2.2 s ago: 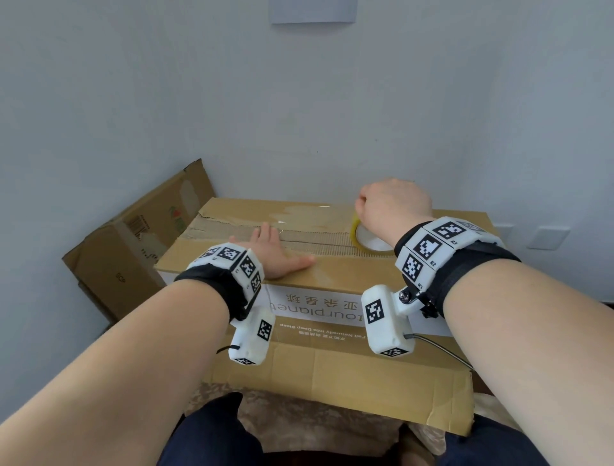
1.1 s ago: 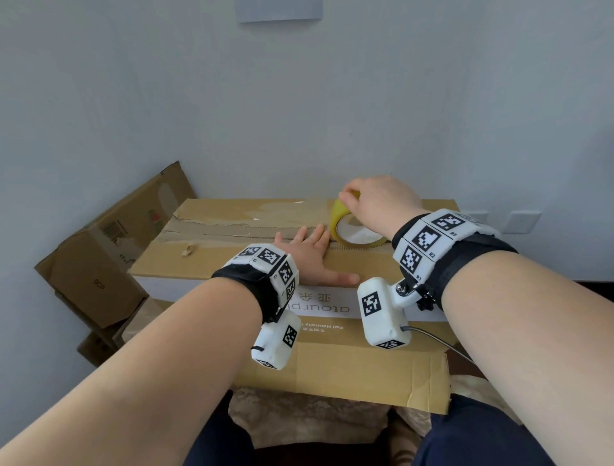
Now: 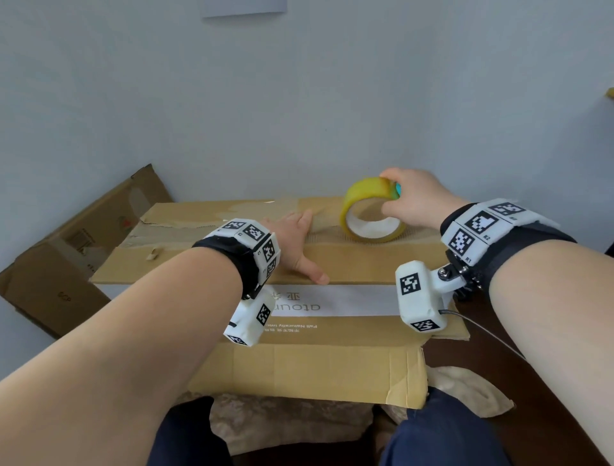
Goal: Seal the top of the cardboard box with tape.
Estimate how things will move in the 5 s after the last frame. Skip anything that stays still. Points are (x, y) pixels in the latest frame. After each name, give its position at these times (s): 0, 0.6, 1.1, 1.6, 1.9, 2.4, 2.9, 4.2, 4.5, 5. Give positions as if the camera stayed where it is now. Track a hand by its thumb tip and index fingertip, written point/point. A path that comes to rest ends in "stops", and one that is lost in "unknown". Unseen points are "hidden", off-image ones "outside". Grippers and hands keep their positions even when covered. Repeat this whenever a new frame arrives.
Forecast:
yellow tape roll: (372, 210) (383, 211) (375, 215) (428, 210) (438, 209) (453, 224) (453, 229) (458, 248) (461, 242) (466, 232)
left hand: (326, 281)/(310, 211) (347, 286)/(344, 211) (326, 290)/(335, 211) (337, 283)/(341, 209) (340, 284)/(344, 209) (347, 272)/(345, 214) (355, 260)/(351, 217) (354, 263)/(348, 222) (355, 262)/(349, 218) (297, 288)/(301, 216)
right hand: (384, 208)/(375, 186) (392, 223)/(430, 212) (398, 222)/(411, 215) (462, 197)/(445, 194) (467, 188)/(451, 186) (477, 203)/(467, 198) (478, 210)/(466, 204) (459, 236)/(444, 221) (384, 261)/(390, 223) (368, 244)/(380, 217)

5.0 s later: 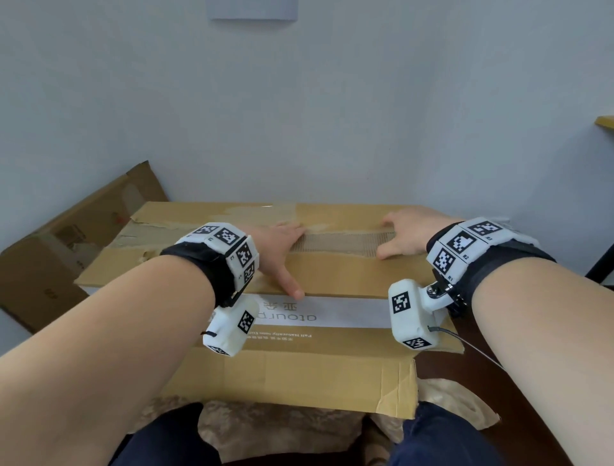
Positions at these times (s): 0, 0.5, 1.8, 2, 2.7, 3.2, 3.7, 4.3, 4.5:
left hand: (300, 296)/(306, 223) (283, 299)/(281, 230) (274, 299)/(270, 239) (273, 300)/(270, 239) (282, 295)/(272, 237) (287, 262)/(271, 235) (292, 259)/(270, 234) (375, 266)/(355, 239) (397, 266)/(381, 243)
right hand: (372, 255)/(384, 229) (318, 228)/(329, 206) (324, 222)/(326, 204) (307, 234)/(324, 206) (309, 237)/(317, 211) (323, 247)/(298, 244) (373, 256)/(366, 250) (423, 256)/(413, 247) (420, 255)/(414, 240)

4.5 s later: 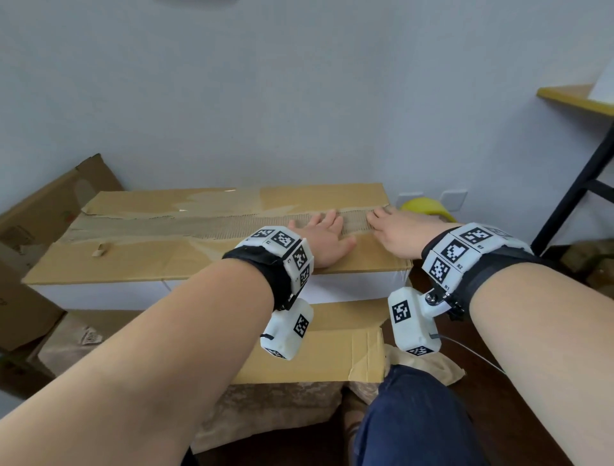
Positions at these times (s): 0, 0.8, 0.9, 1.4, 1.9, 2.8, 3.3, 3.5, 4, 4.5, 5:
long cardboard box with white stripe: (230, 257) (230, 257) (230, 257) (230, 257) (230, 257) (230, 257) (243, 256) (276, 245) (277, 247) (276, 235) (284, 229)
left hand: (353, 238)/(340, 218) (344, 238)/(329, 219) (326, 236)/(311, 218) (222, 229)/(211, 216) (136, 228)/(127, 217) (83, 235)/(83, 243) (97, 232)/(83, 245) (132, 204)/(127, 195) (194, 215)/(148, 203) (240, 209)/(204, 186) (292, 233)/(272, 198)
right hand: (376, 226)/(371, 213) (380, 239)/(375, 235) (378, 238)/(374, 236) (308, 230)/(314, 238) (196, 226)/(207, 236) (147, 227)/(159, 232) (209, 210)/(221, 218) (242, 204)/(252, 215) (299, 217)/(332, 224) (307, 239)/(333, 218) (369, 222)/(361, 211)

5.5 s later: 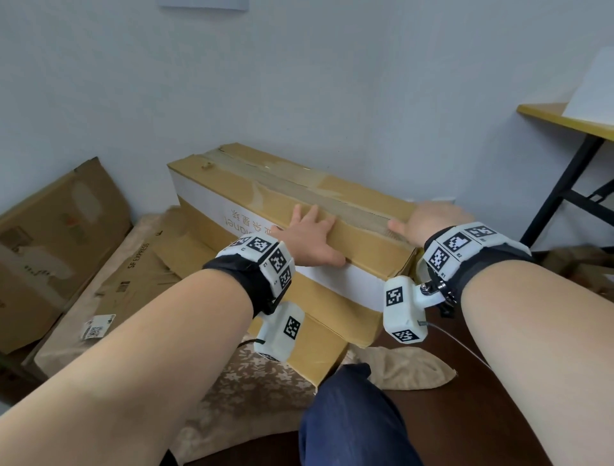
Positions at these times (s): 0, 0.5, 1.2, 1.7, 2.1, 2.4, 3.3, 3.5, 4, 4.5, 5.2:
yellow tape roll: (391, 248) (391, 248) (391, 248) (242, 352) (239, 345) (264, 372) (268, 355) (270, 355) (270, 348) stops
long cardboard box with white stripe: (288, 231) (277, 230) (229, 243) stops
small blue cutter: hidden hidden (324, 285) (315, 302) (302, 310) (307, 336) (303, 342) (306, 345) (318, 328) (306, 308) (307, 298)
left hand: (345, 263)/(336, 213) (339, 273)/(338, 210) (222, 294)/(244, 235) (246, 288)/(274, 240) (231, 287)/(263, 247) (231, 292)/(260, 248) (264, 276)/(254, 240) (267, 282)/(256, 240) (258, 294)/(254, 239) (263, 292)/(255, 242) (242, 271)/(235, 246)
right hand: (386, 219)/(418, 230) (370, 226)/(386, 223) (250, 257)/(297, 273) (253, 279)/(267, 290) (253, 295)/(260, 305) (257, 314)/(275, 329) (250, 316)/(274, 337) (248, 314)/(281, 342) (287, 327)/(282, 331) (297, 315)/(291, 303) (292, 286)/(291, 297)

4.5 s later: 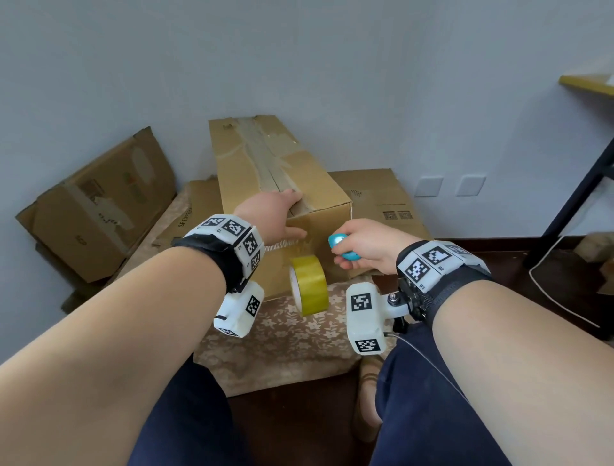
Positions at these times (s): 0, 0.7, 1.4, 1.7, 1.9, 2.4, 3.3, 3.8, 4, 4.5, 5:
yellow tape roll: (308, 284) (308, 284) (312, 287) (306, 290) (307, 293) (302, 291) (272, 300) (272, 292) (279, 292) (283, 287) (286, 285)
small blue cutter: (343, 247) (346, 236) (326, 237) (312, 235) (305, 238) (298, 244) (325, 224) (325, 226) (318, 226) (320, 226) (319, 230)
left hand: (306, 233)/(299, 191) (291, 209)/(284, 189) (306, 273)/(304, 275) (295, 266)/(299, 263) (296, 267)/(301, 267) (295, 264)/(301, 264) (280, 270)/(287, 268) (278, 261)/(287, 259) (285, 260)/(292, 256) (287, 258)/(298, 254) (287, 259)/(298, 248)
right hand: (336, 252)/(330, 243) (334, 224)/(331, 236) (322, 239)/(318, 239) (306, 240)/(313, 245) (303, 241)/(311, 242) (307, 235)/(308, 238) (321, 234)/(295, 233) (304, 234)/(295, 236) (294, 247)/(293, 241) (296, 247)/(291, 242) (292, 243)/(297, 244)

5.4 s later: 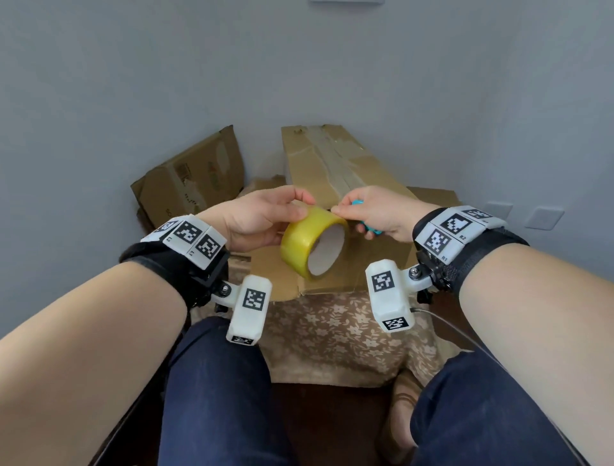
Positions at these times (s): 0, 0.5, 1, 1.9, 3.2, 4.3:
yellow tape roll: (315, 242) (211, 223) (211, 227) (240, 232) stops
small blue cutter: (363, 212) (276, 188) hidden hidden hidden hidden
left hand: (306, 213)/(313, 205) (211, 210)/(224, 200) (201, 230)/(220, 228) (269, 201)/(269, 191) (408, 248)/(389, 199) (363, 288)/(383, 224)
right hand: (331, 210)/(342, 216) (266, 201)/(259, 200) (292, 228)/(294, 232) (310, 182)/(294, 184) (399, 201)/(397, 198) (416, 201)/(400, 199)

